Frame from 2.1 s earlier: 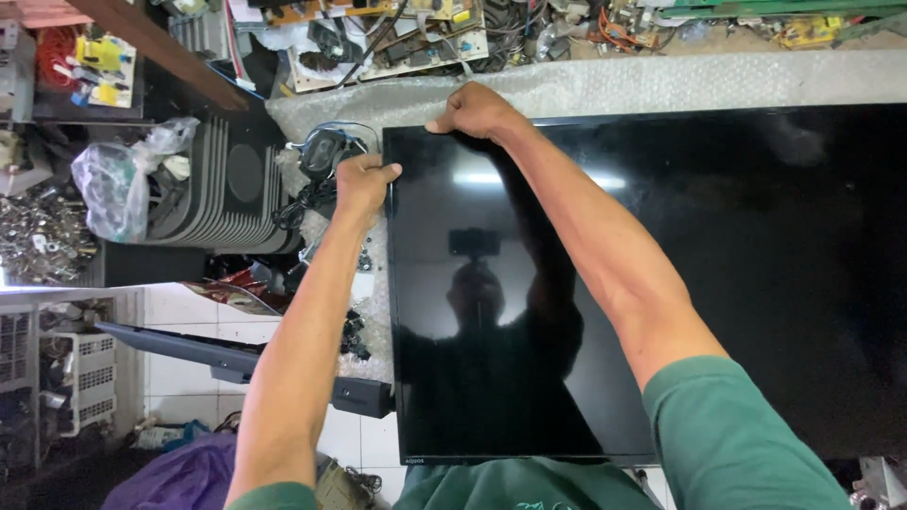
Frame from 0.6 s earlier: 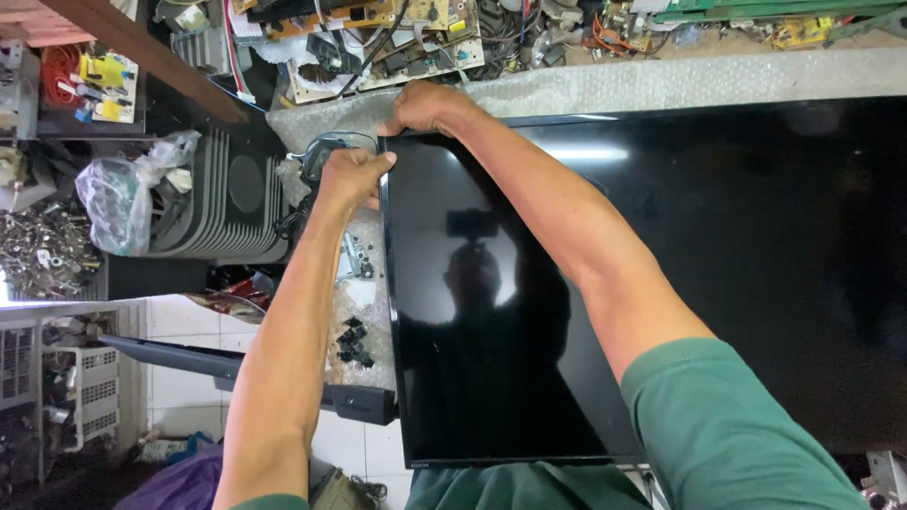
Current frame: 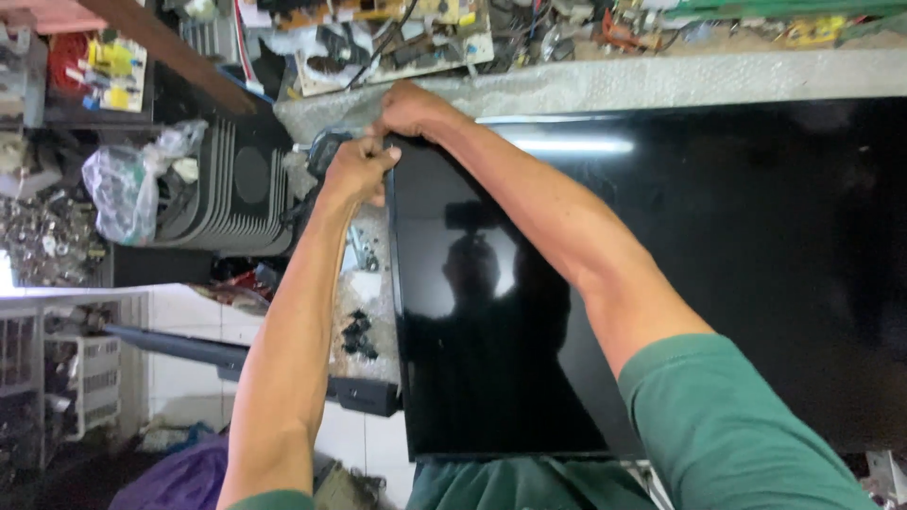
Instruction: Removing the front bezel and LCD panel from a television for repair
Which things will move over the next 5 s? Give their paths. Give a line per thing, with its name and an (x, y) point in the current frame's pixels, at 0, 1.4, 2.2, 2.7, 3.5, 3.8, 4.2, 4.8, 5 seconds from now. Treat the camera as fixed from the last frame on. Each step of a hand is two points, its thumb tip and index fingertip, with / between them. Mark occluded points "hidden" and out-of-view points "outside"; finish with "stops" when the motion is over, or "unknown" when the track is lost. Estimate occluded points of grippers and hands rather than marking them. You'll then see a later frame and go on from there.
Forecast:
black Sharp flat-screen television: (666, 283) (671, 285) (689, 288) (674, 298) (611, 279) (609, 283) (656, 282) (651, 279) (647, 274)
left hand: (398, 151)/(379, 168) (401, 157)/(379, 171) (452, 131)/(426, 119) (497, 127)/(485, 136) (614, 121)/(596, 113) (688, 117)/(672, 109) (714, 117)/(693, 131) (830, 122)/(785, 123) (871, 118)/(841, 114)
right hand: (369, 137)/(394, 114) (492, 135)/(499, 132) (533, 136)/(535, 126) (703, 104)/(703, 105) outside outside (885, 114)/(892, 95) outside outside

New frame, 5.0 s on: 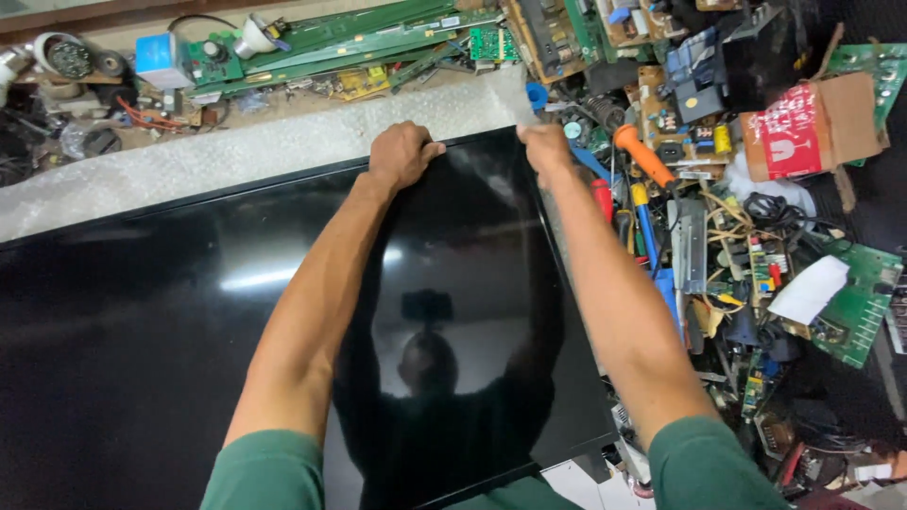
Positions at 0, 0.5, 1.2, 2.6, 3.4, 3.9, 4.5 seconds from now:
black Sharp flat-screen television: (283, 340) (294, 328) (299, 326) (299, 327) (297, 325) (295, 332) (277, 355)
left hand: (437, 150)/(425, 148) (463, 139)/(451, 142) (477, 134)/(465, 134) (470, 137)/(465, 134) (473, 136)/(465, 136) (470, 140)/(461, 138) (125, 350)/(114, 344)
right hand: (514, 125)/(518, 126) (506, 115)/(513, 124) (515, 121)/(512, 129) (519, 136)/(519, 134) (513, 116)/(515, 120) (513, 129)/(518, 129) (551, 279)/(559, 256)

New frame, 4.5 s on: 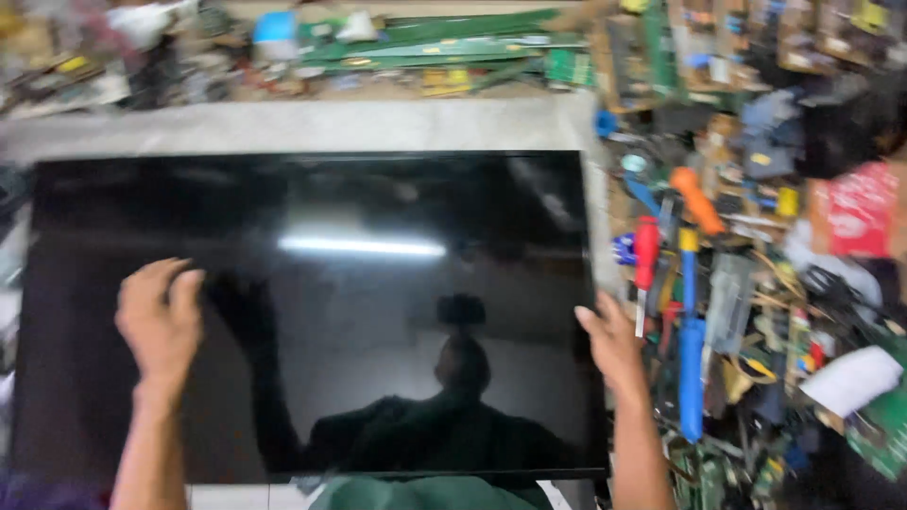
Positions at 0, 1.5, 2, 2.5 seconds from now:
black Sharp flat-screen television: (312, 312) (262, 420) (299, 371) (335, 323)
left hand: (193, 273)/(186, 265) outside unknown
right hand: (581, 308)/(595, 288) (687, 364)/(661, 310) unknown

